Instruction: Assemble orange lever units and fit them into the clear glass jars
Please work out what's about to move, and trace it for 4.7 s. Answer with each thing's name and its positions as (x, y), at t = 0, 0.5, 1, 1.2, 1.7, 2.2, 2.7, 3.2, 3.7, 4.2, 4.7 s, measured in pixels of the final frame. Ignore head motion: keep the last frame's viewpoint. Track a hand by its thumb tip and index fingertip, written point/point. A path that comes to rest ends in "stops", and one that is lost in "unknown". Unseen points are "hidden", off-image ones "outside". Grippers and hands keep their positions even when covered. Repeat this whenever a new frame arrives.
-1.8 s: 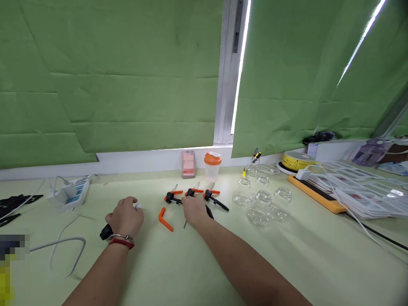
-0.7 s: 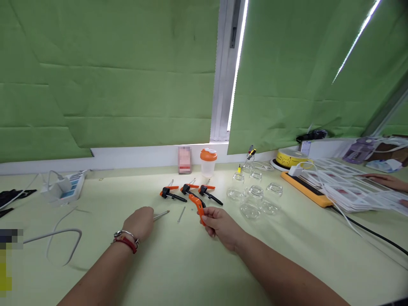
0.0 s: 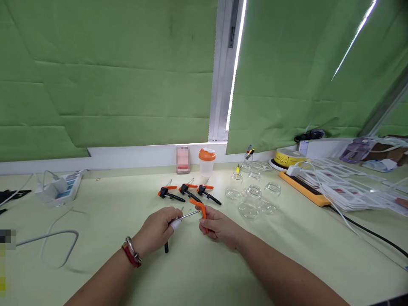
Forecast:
black sprayer head with metal tube: (172, 222) (171, 226) (171, 223) (171, 221) (173, 220) (180, 225) (181, 226) (181, 226) (181, 227) (182, 226) (180, 230)
orange lever: (202, 209) (201, 213) (199, 215) (198, 218) (199, 216) (200, 217) (198, 219) (194, 219) (192, 219) (191, 219) (189, 221)
left hand: (178, 220)/(182, 224) (181, 226)/(183, 228) (183, 223)/(181, 228) (185, 225)/(181, 223) (186, 230)/(183, 221) (189, 244)/(191, 222) (191, 241)/(193, 224) (192, 241)/(192, 223) (192, 240)/(192, 223) (192, 238)/(190, 218) (180, 207)/(188, 214)
right hand: (200, 220)/(194, 209) (199, 226)/(191, 214) (199, 231)/(190, 217) (199, 234)/(190, 221) (201, 233)/(192, 223) (203, 234)/(194, 225) (203, 233)/(198, 231) (201, 231)/(194, 231) (198, 233)/(193, 232) (196, 234)/(190, 233) (194, 236)/(186, 237)

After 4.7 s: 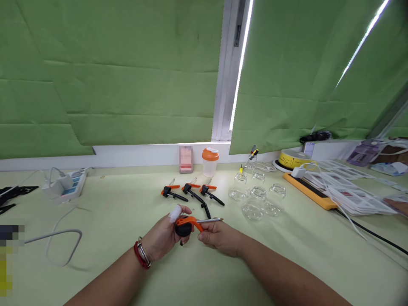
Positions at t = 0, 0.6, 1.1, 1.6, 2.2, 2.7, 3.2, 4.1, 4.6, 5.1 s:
black sprayer head with metal tube: (184, 229) (184, 230) (177, 219) (165, 205) (181, 220) (190, 233) (192, 236) (189, 230) (194, 244) (195, 245)
orange lever: (193, 221) (193, 223) (189, 214) (173, 197) (190, 213) (200, 225) (202, 228) (184, 225) hidden hidden
left hand: (184, 206)/(191, 214) (187, 211)/(191, 215) (179, 204)/(182, 205) (164, 196)/(166, 196) (181, 205)/(185, 207) (192, 215)/(199, 222) (194, 215)/(202, 223) (187, 209)/(195, 215) (200, 233)/(206, 218) (199, 246)/(203, 230)
right hand: (197, 236)/(189, 237) (195, 238)/(187, 241) (197, 230)/(189, 227) (182, 227)/(177, 222) (165, 288)/(167, 291) (200, 200)/(200, 198) (193, 209)/(194, 208) (188, 240)/(182, 228) (193, 237)/(184, 235) (189, 243)/(181, 240)

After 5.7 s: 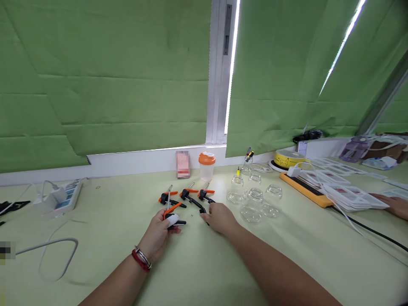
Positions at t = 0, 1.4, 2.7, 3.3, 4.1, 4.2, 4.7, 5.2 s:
black sprayer head with metal tube: (170, 218) (169, 218) (171, 220) (172, 220) (172, 214) (173, 212) (180, 212) (181, 214)
orange lever: (173, 207) (175, 207) (177, 208) (178, 208) (168, 215) (170, 210) (179, 205) hidden
curved black handle: (203, 212) (191, 222) (191, 223) (188, 226) (187, 222) (187, 222) (191, 237) (192, 241)
left hand: (180, 215)/(176, 212) (182, 226)/(176, 212) (185, 227)/(179, 211) (186, 228)/(179, 208) (185, 227)/(175, 207) (188, 228)/(177, 203) (194, 246)/(177, 198) (195, 254)/(184, 202)
right hand: (204, 212)/(210, 215) (194, 225)/(188, 224) (197, 226)/(189, 227) (195, 228)/(182, 223) (187, 225)/(181, 219) (187, 225)/(181, 219) (185, 230)/(182, 226) (184, 230)/(184, 229)

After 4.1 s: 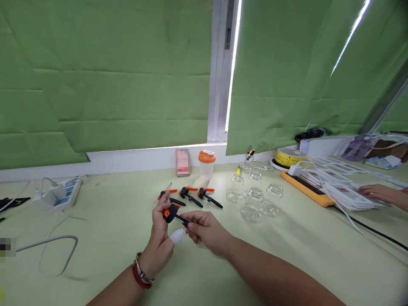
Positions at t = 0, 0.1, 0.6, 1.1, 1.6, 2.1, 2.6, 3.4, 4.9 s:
black sprayer head with metal tube: (171, 212) (172, 210) (179, 210) (180, 213) (181, 215) (180, 217) (183, 221) (181, 246) (182, 251)
orange lever: (166, 213) (169, 209) (178, 203) hidden hidden hidden hidden (164, 258) (164, 262)
curved black handle: (185, 222) (185, 221) (190, 236) (190, 241) (190, 243) (188, 245) (189, 244) hidden hidden
left hand: (183, 225)/(173, 205) (187, 227)/(175, 201) (193, 245)/(176, 196) (194, 253)/(183, 200) (193, 253)/(186, 203) (197, 262)/(187, 203) (193, 252)/(187, 202) (184, 226)/(188, 227) (186, 231)/(189, 237)
right hand: (186, 224)/(180, 217) (186, 223)/(180, 218) (184, 228)/(181, 224) (183, 229)/(182, 228) (182, 230)/(184, 228) (182, 233)/(184, 229) (184, 231)/(184, 230) (195, 218)/(192, 221) (185, 244)/(186, 238)

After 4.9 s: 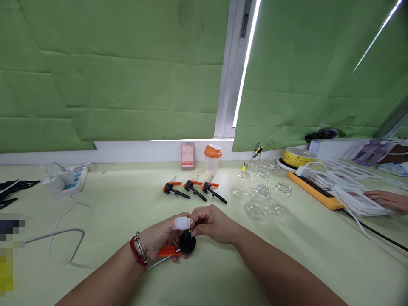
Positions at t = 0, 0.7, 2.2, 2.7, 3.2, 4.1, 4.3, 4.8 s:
right hand: (191, 236)/(191, 230) (191, 242)/(191, 233) (192, 245)/(193, 232) (191, 246)/(192, 230) (190, 243)/(193, 228) stops

